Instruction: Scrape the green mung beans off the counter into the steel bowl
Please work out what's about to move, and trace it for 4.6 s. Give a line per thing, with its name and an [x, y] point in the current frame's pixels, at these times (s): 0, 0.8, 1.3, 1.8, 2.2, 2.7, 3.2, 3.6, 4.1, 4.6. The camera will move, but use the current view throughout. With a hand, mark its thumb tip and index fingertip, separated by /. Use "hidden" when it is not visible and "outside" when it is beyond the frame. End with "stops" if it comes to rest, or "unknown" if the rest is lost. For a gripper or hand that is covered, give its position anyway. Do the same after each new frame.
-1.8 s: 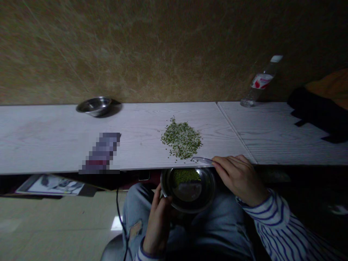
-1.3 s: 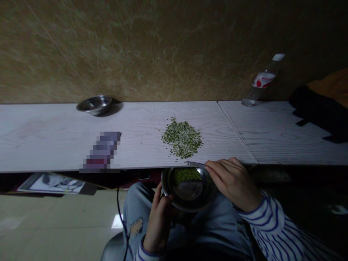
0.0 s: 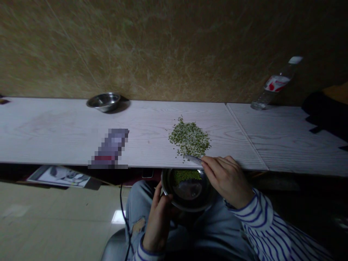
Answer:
large steel bowl: [189, 188] [188, 188] [187, 188] [185, 187] [185, 186] [185, 186] stops
clear plastic scraper: [195, 160] [192, 159] [190, 159] [191, 156] [195, 152] [191, 155] [189, 154] [192, 151] [187, 152] [188, 150]
right hand: [204, 164]/[201, 163] [201, 163]/[197, 161] [200, 163]/[196, 162] [201, 162]/[198, 160] [203, 157]/[201, 155] [199, 159]/[196, 158] [198, 157]/[196, 155] [200, 153]/[198, 152] [196, 154]/[193, 153] [196, 153]/[193, 151]

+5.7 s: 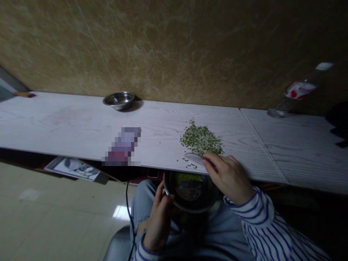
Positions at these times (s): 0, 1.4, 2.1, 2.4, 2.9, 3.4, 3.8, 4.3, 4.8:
large steel bowl: [190, 190] [189, 189] [183, 188] [183, 189] [185, 189] [185, 189] [187, 189] [182, 188] [184, 189]
clear plastic scraper: [196, 158] [189, 168] [182, 169] [185, 161] [207, 153] [184, 142] [186, 126] [178, 130] [191, 114]
left hand: [172, 193]/[167, 178] [171, 192]/[165, 177] [165, 191]/[159, 176] [167, 192]/[161, 178] [167, 191]/[162, 176] [167, 190]/[161, 176] [170, 190]/[165, 177] [164, 189]/[160, 178] [165, 188]/[162, 177]
right hand: [205, 161]/[202, 159] [200, 170]/[196, 168] [194, 170]/[190, 170] [194, 165]/[190, 162] [213, 158]/[210, 155] [188, 146]/[187, 143] [194, 126]/[193, 126] [188, 126]/[184, 129] [198, 111]/[196, 112]

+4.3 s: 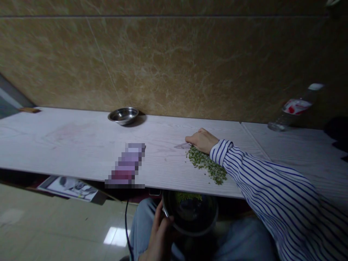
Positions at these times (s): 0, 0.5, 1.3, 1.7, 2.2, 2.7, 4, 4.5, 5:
large steel bowl: [190, 212] [192, 211] [192, 213] [195, 213] [193, 214] [194, 211] [208, 217] [210, 217] [213, 218]
clear plastic scraper: [183, 146] [195, 129] [197, 153] [207, 157] [185, 131] [193, 152] [219, 177] [212, 160] [218, 162]
left hand: [171, 213]/[165, 199] [173, 212]/[167, 197] [172, 215]/[166, 198] [176, 215]/[169, 198] [173, 216]/[165, 199] [175, 212]/[168, 197] [188, 218]/[180, 200] [191, 216]/[182, 199] [193, 219]/[185, 200]
right hand: [193, 142]/[189, 145] [203, 127]/[200, 127] [209, 148]/[205, 151] [217, 155]/[210, 156] [191, 128]/[187, 129] [203, 147]/[196, 150] [227, 174]/[219, 172] [219, 157]/[211, 156] [229, 165]/[220, 160]

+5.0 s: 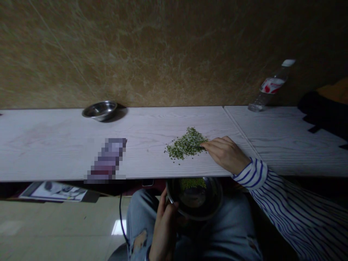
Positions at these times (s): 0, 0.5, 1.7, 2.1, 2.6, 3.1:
large steel bowl: [194, 197] [198, 198] [202, 200] stops
clear plastic scraper: [198, 146] [214, 143] [221, 152] [218, 158] [217, 158] [216, 155]
left hand: [175, 200]/[170, 186] [180, 200]/[173, 185] [184, 204]/[176, 187] stops
right hand: [208, 148]/[200, 144] [225, 148]/[219, 143] [231, 156]/[225, 151] [230, 163]/[224, 158] [230, 164]/[223, 159] [227, 160]/[220, 155]

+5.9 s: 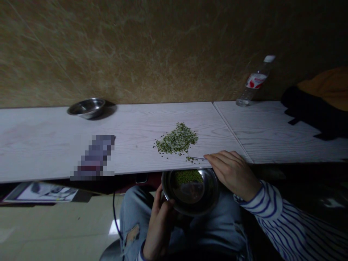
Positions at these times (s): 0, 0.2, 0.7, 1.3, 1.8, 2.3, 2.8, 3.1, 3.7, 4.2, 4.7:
clear plastic scraper: [197, 157] [197, 156] [194, 159] [191, 167] [208, 155] [192, 161] [196, 151] [194, 147] [190, 154] [189, 159] [192, 162]
right hand: [211, 162]/[204, 157] [211, 161]/[204, 157] [208, 162]/[200, 159] [204, 171]/[196, 168] [219, 160]/[213, 156] [203, 168]/[197, 163] [207, 155]/[201, 151] [202, 149]/[196, 145] [201, 159]/[194, 155] [201, 163]/[194, 159] [206, 166]/[198, 161]

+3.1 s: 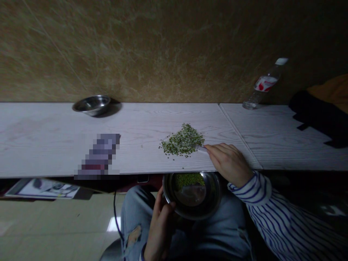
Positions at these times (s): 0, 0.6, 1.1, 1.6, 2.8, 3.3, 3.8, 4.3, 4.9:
large steel bowl: [192, 195] [191, 195] [191, 195] [191, 195] [186, 193] [184, 193] [184, 192] [183, 193] [179, 191]
clear plastic scraper: [201, 149] [198, 157] [197, 162] [200, 165] [191, 162] [188, 161] [189, 163] [190, 161] [181, 160]
left hand: [172, 199]/[167, 182] [172, 199]/[165, 183] [172, 200]/[165, 182] [172, 200]/[165, 181] [168, 198]/[161, 182] [165, 199]/[159, 183] [165, 199]/[160, 183] [165, 198]/[159, 182] [161, 197]/[154, 180]
right hand: [210, 152]/[204, 148] [210, 162]/[202, 158] [210, 167]/[202, 162] [215, 171]/[206, 165] [203, 168]/[196, 162] [198, 166]/[192, 160] [204, 170]/[197, 165] [202, 168]/[195, 163] [193, 165]/[186, 160]

